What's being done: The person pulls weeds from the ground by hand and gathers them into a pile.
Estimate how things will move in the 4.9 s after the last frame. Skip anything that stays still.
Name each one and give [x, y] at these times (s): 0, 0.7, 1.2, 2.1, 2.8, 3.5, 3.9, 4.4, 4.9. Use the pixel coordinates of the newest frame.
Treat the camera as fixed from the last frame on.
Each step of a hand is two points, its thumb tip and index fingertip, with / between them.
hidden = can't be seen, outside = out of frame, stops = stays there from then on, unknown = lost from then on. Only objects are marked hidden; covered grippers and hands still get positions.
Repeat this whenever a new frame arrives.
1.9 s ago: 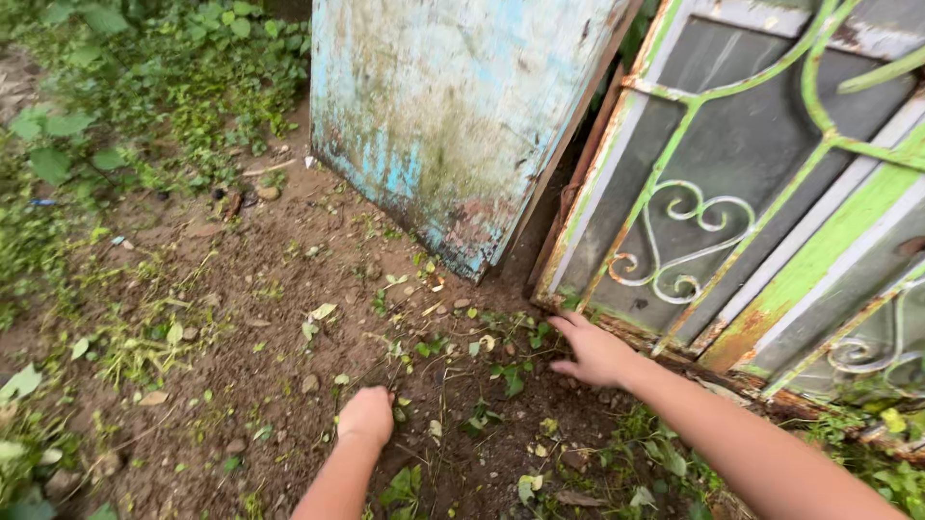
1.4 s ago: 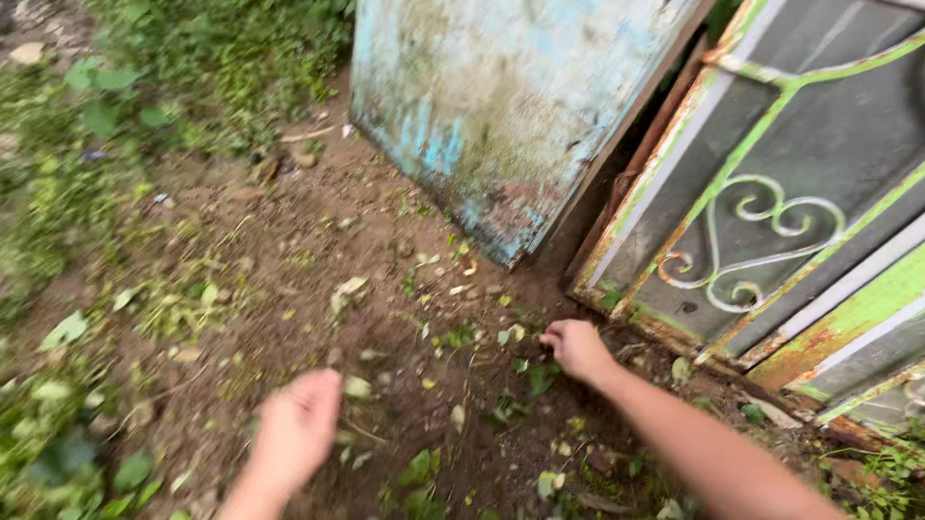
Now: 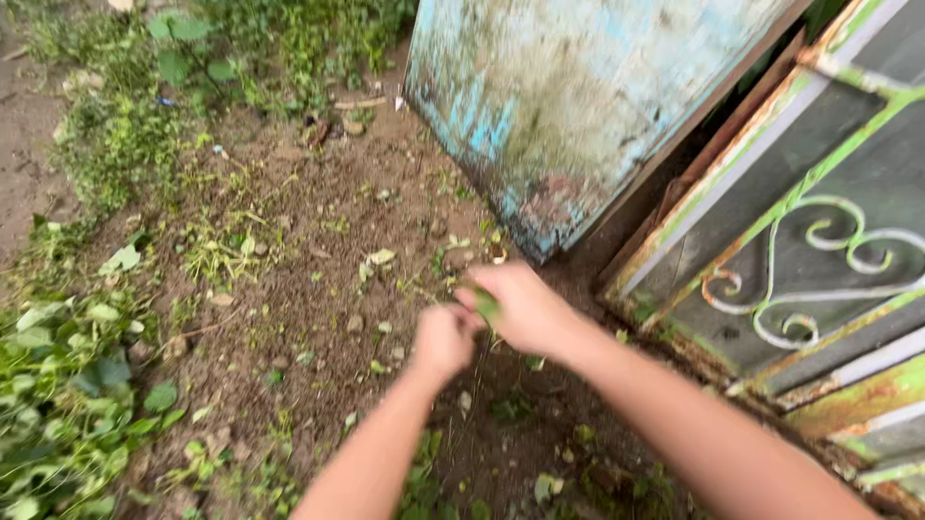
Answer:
broad-leaved green weed: [423, 462] [423, 462] [423, 462] [423, 462] [356, 455] [269, 445] [227, 403] [218, 408] [218, 408]
left hand: [476, 321]/[472, 322] [477, 418]/[453, 371] [474, 365]/[480, 370] [493, 398]/[472, 379] [451, 421]/[450, 423] [183, 317]/[178, 330] [214, 379]/[181, 358] outside outside
right hand: [468, 300]/[480, 303] [526, 339]/[531, 304] [503, 321]/[497, 310] [529, 325]/[520, 319] [493, 370]/[492, 371] [241, 198]/[235, 206] [292, 371]/[256, 299] [324, 489]/[313, 464] [235, 505]/[233, 477]

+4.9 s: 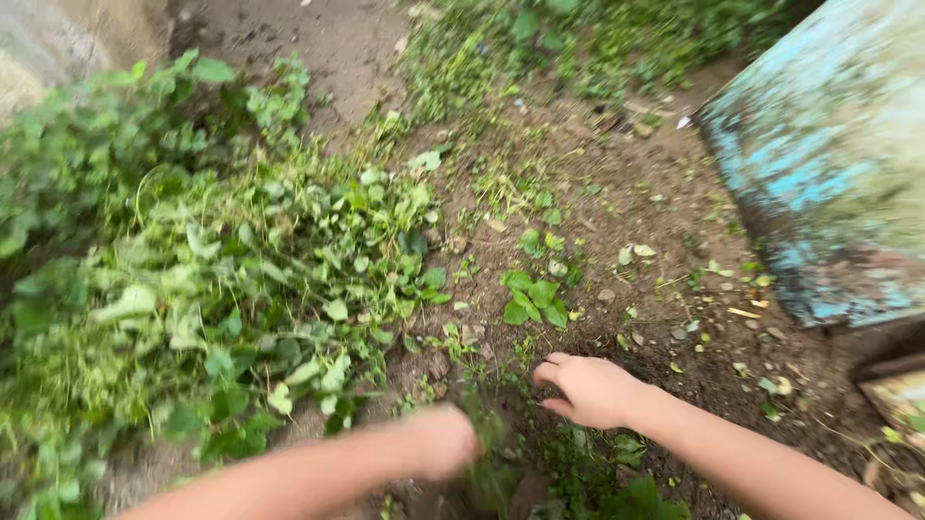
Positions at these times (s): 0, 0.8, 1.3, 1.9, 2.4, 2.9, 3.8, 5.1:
light green weed clump: hidden hidden outside outside [542, 217] [507, 221] stops
left hand: [467, 453]/[451, 457] [518, 366]/[494, 346] [582, 478]/[562, 454] [569, 400]/[554, 395] [527, 364]/[514, 360] [535, 398]/[522, 392] [465, 429]/[460, 421] [417, 284]/[418, 297]
right hand: [551, 408]/[545, 385] [703, 487]/[708, 447] outside/[686, 515] outside [531, 288]/[557, 205] [551, 491]/[582, 462] [375, 199]/[389, 112] [465, 281]/[481, 284]

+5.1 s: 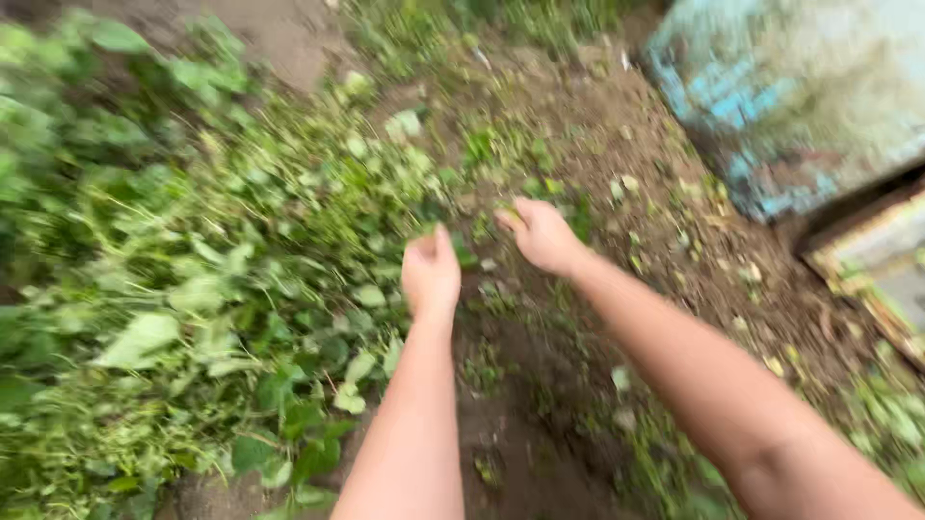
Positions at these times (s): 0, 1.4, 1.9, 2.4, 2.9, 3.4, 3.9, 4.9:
left hand: [442, 229]/[438, 244] [493, 387]/[474, 344] [475, 363]/[480, 365] [441, 297]/[421, 258] [490, 329]/[477, 311] [640, 456]/[615, 403] [617, 477]/[612, 477] outside/[710, 495]
right hand: [493, 217]/[506, 218] [448, 186]/[436, 104] [573, 392]/[580, 377] [538, 407]/[538, 364] [533, 327]/[533, 330] [784, 401]/[725, 305] outside/[765, 470] outside/[724, 519]

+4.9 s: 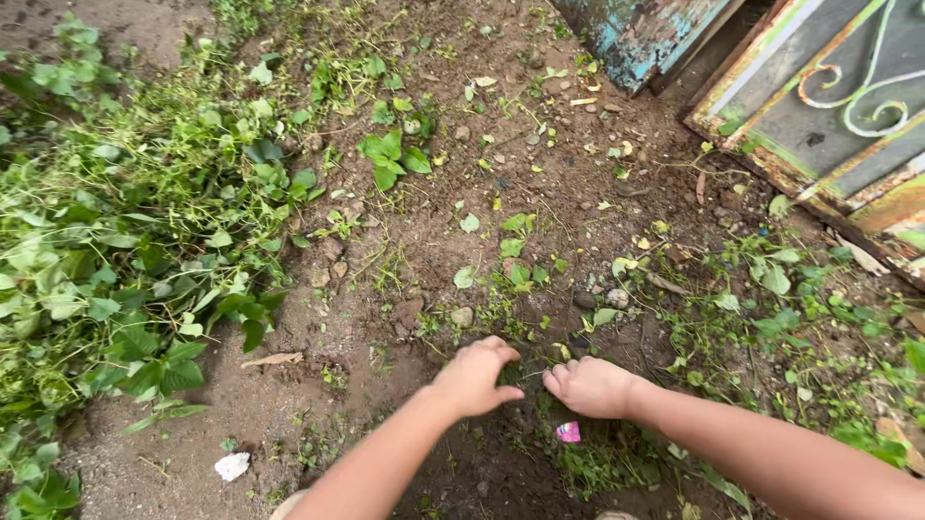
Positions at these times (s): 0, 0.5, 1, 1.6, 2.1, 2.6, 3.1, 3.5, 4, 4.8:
thin-stemmed weed bunch: [543, 378] [558, 251] [605, 282] [615, 277] [594, 253] [451, 208] hidden hidden hidden hidden
leafy weed with roots: hidden hidden hidden hidden hidden [542, 279] [542, 279] [550, 216] outside [524, 186]
left hand: [519, 398]/[513, 353] [597, 366]/[560, 274] [555, 409]/[588, 329] [546, 326]/[536, 350] [451, 179]/[432, 217] [453, 173]/[451, 185] [331, 300]/[282, 279] [510, 300]/[488, 264] [505, 309]/[494, 303] [482, 226]/[467, 229]
right hand: [570, 392]/[566, 380] [564, 255]/[564, 263] [614, 277]/[638, 279] [624, 263]/[643, 266] [593, 254]/[612, 253] [474, 216]/[444, 161] [522, 317]/[532, 276] [555, 234]/[557, 242] [686, 95]/[676, 90] [524, 236]/[522, 196]

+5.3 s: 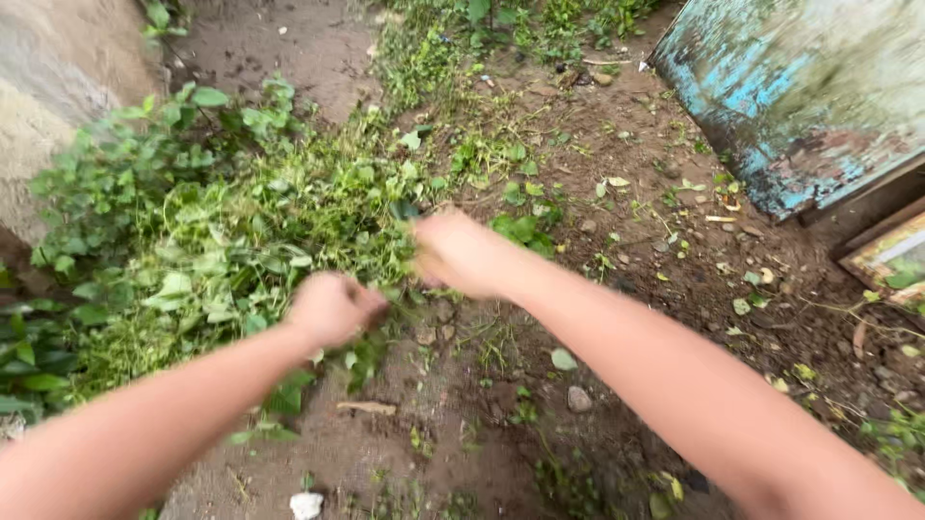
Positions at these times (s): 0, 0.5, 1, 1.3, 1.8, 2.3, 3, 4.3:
broad-leaved green weed: [523, 233] [523, 233] [523, 233] [523, 233] [523, 233] [523, 233] [523, 233] [472, 174]
small-leaved weed tuft: hidden [558, 490] [558, 495] [617, 414] [323, 209] hidden hidden hidden
left hand: [380, 296]/[359, 300] [466, 369]/[457, 350] [514, 461]/[512, 446] [492, 449]/[493, 433] [489, 430]/[484, 419] [436, 398]/[433, 388] [432, 360]/[434, 356] [422, 354]/[425, 355]
right hand: [417, 271]/[416, 229] [544, 476]/[551, 446] [569, 492]/[575, 488] [658, 377]/[648, 375] [394, 231]/[406, 196] [501, 345]/[507, 334] [552, 308]/[598, 276] [457, 222]/[453, 217]

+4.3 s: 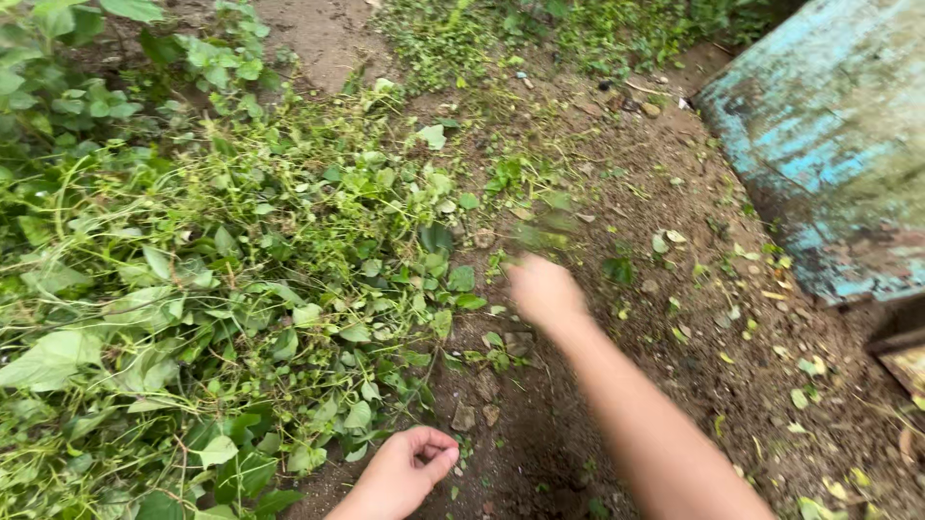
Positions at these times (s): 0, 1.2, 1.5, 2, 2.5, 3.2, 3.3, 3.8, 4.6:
left hand: [455, 460]/[455, 456] outside outside outside outside outside outside outside outside
right hand: [511, 284]/[502, 273] outside outside outside outside outside outside outside outside

